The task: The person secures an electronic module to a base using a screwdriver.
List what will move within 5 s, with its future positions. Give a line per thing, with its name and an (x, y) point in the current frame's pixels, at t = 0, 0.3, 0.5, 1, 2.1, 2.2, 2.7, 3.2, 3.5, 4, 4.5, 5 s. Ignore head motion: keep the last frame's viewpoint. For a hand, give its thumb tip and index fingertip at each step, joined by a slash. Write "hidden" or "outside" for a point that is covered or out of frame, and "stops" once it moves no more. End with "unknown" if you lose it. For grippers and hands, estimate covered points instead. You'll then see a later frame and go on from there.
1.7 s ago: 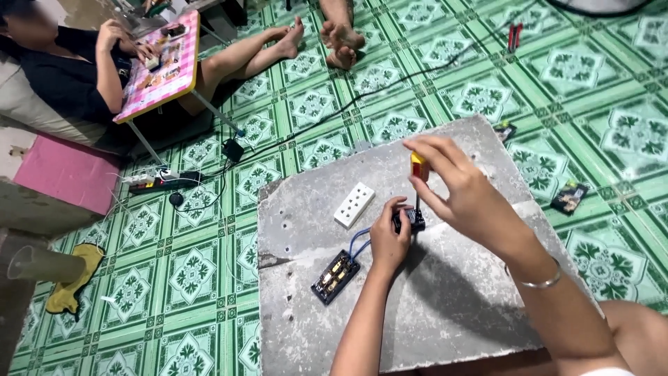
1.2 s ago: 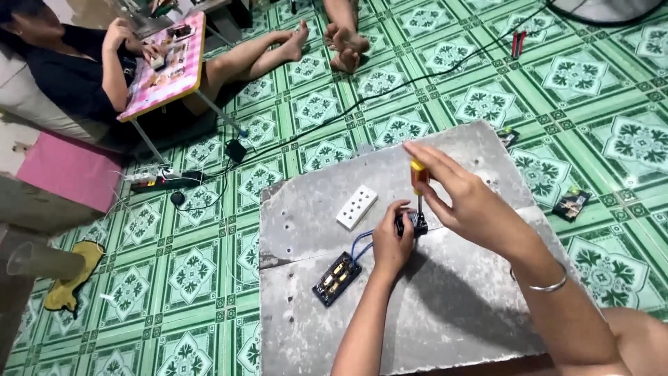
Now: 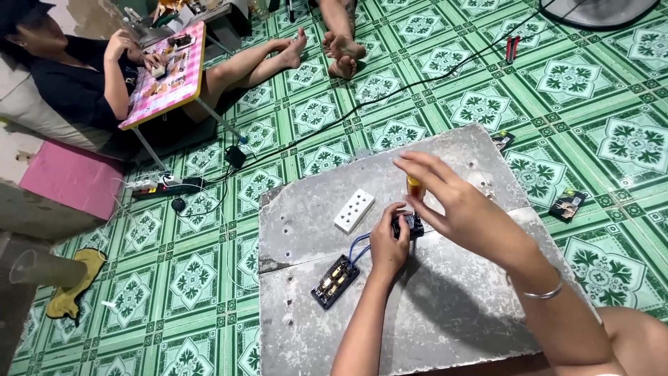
red and yellow screwdriver: (414, 190) (418, 186) (414, 189) (420, 184) (419, 186) (419, 185) (418, 182) (415, 184) (414, 184) (422, 179) (425, 177) (416, 188)
left hand: (401, 219)/(405, 206) (402, 218)/(406, 205) (400, 218)/(405, 205) (398, 222)/(398, 206) (404, 222)/(407, 216) (405, 222)/(408, 216) (409, 226)/(404, 217) (411, 224)/(408, 215) (408, 224)/(409, 215) (406, 224)/(407, 220) (404, 223)/(405, 222) (400, 224)/(401, 224)
right hand: (414, 196)/(396, 163) (407, 189)/(399, 160) (416, 193)/(399, 156) (415, 190)/(405, 157) (414, 188)/(409, 154) (412, 187)/(408, 154) (412, 184)/(417, 142) (416, 192)/(418, 137) (414, 192)/(417, 139) (419, 188)/(425, 139) (422, 186)/(428, 137) (418, 199)/(414, 148)

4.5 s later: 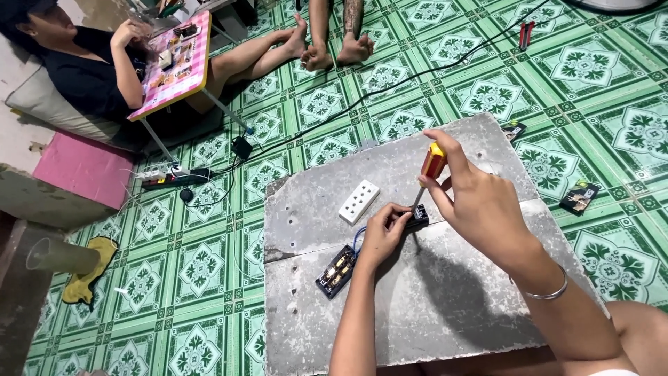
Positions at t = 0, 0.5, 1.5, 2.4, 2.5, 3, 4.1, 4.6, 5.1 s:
red and yellow screwdriver: (430, 169) (421, 180) (425, 176) (418, 182) (417, 182) (418, 184) (418, 179) (421, 174) (415, 179)
right hand: (427, 178)/(434, 127) (423, 192)/(420, 139) (422, 188)/(423, 135) (416, 195)/(411, 145) (414, 194)/(411, 145) (415, 195)/(411, 147) (418, 191)/(412, 139) (420, 187)/(419, 132) (415, 191)/(408, 143)

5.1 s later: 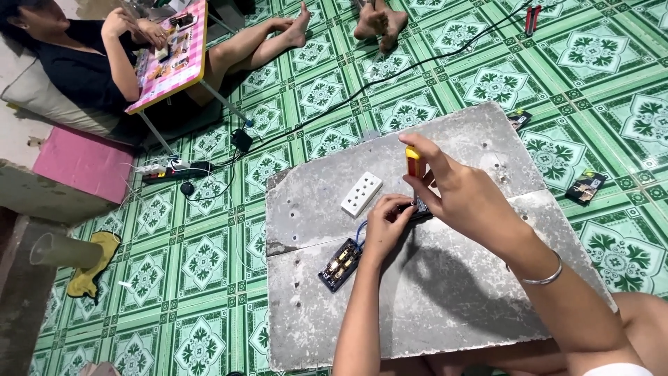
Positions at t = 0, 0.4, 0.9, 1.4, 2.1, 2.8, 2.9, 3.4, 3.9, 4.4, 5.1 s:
right hand: (415, 183)/(408, 134) (414, 187)/(406, 137) (411, 190)/(400, 143) (408, 191)/(399, 143) (410, 187)/(401, 141) (404, 184)/(399, 146) (403, 186)/(399, 147) (405, 187)/(401, 145) (404, 187)/(401, 147) (403, 186)/(400, 148) (413, 180)/(409, 145)

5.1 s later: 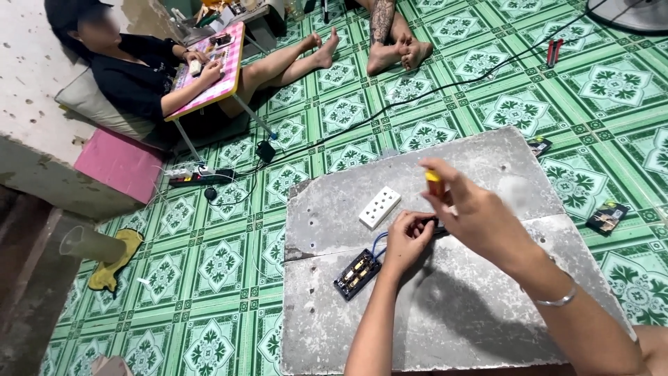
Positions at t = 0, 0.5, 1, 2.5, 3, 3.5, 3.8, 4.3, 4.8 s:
red and yellow screwdriver: (435, 189) (523, 133) (508, 151) (442, 194) (443, 191) stops
left hand: (432, 224)/(431, 216) (445, 226)/(438, 224) (432, 224)/(433, 209) (431, 220)/(434, 209) (435, 231)/(434, 218) (432, 224)/(433, 219) stops
right hand: (436, 194)/(434, 160) (512, 142)/(535, 99) (501, 158)/(510, 111) (443, 214)/(436, 165) (442, 207)/(437, 161) (444, 208)/(438, 160) (442, 206)/(437, 160) stops

